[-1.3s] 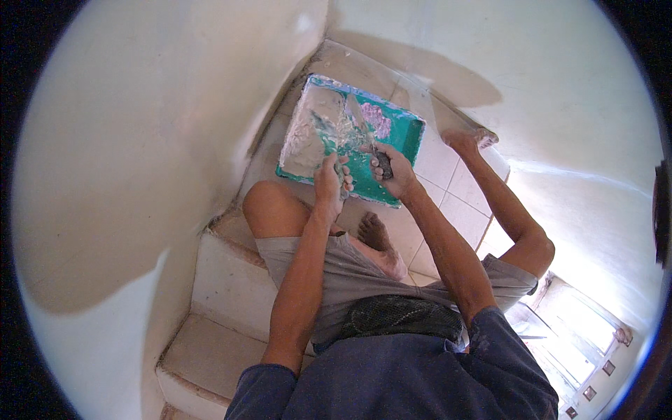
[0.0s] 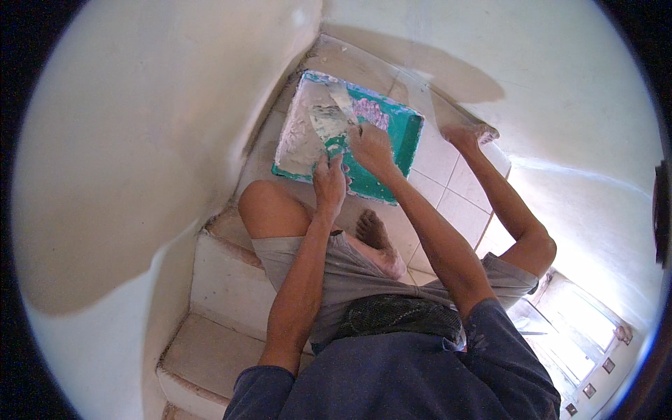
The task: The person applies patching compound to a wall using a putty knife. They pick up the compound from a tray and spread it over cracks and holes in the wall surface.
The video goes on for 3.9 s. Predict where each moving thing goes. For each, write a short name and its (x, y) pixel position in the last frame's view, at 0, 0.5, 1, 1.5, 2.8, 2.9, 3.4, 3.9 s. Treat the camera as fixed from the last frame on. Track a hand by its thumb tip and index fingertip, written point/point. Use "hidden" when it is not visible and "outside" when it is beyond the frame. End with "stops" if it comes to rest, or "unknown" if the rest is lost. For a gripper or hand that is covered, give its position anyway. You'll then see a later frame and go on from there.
black-handled putty knife: (352, 118) (353, 146) (371, 139) (510, 96) (480, 91) (498, 93) (477, 93) (473, 87)
left hand: (340, 155)/(341, 160) (335, 156)/(338, 164) (330, 155)/(335, 158) stops
right hand: (350, 134)/(357, 134) (355, 163)/(366, 168) (382, 154)/(389, 149) (520, 110)/(521, 109) (489, 98)/(490, 97) (498, 99)/(498, 97) (483, 101)/(483, 101) (475, 96)/(476, 98)

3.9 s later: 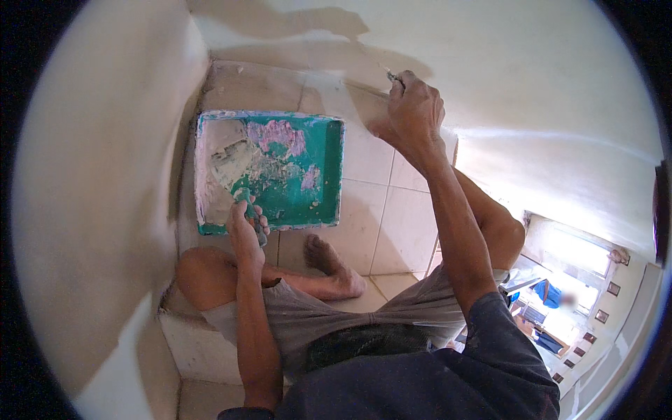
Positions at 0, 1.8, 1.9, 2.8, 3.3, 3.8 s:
black-handled putty knife: (391, 76) (350, 105) (351, 105) (411, 81) (314, 182) (302, 186)
wide green-handled scraper: (240, 187) (244, 189) (244, 189) (248, 185) (260, 184) (246, 189)
left hand: (243, 204)/(252, 202) (244, 204)/(253, 202) (244, 204)/(253, 202) (249, 197)/(258, 196) (261, 195)/(271, 197) (248, 200)/(257, 202)
right hand: (394, 87)/(398, 87) (341, 117)/(352, 104) (343, 117)/(353, 105) (406, 108)/(410, 95) (330, 195)/(322, 199) (314, 198)/(309, 205)

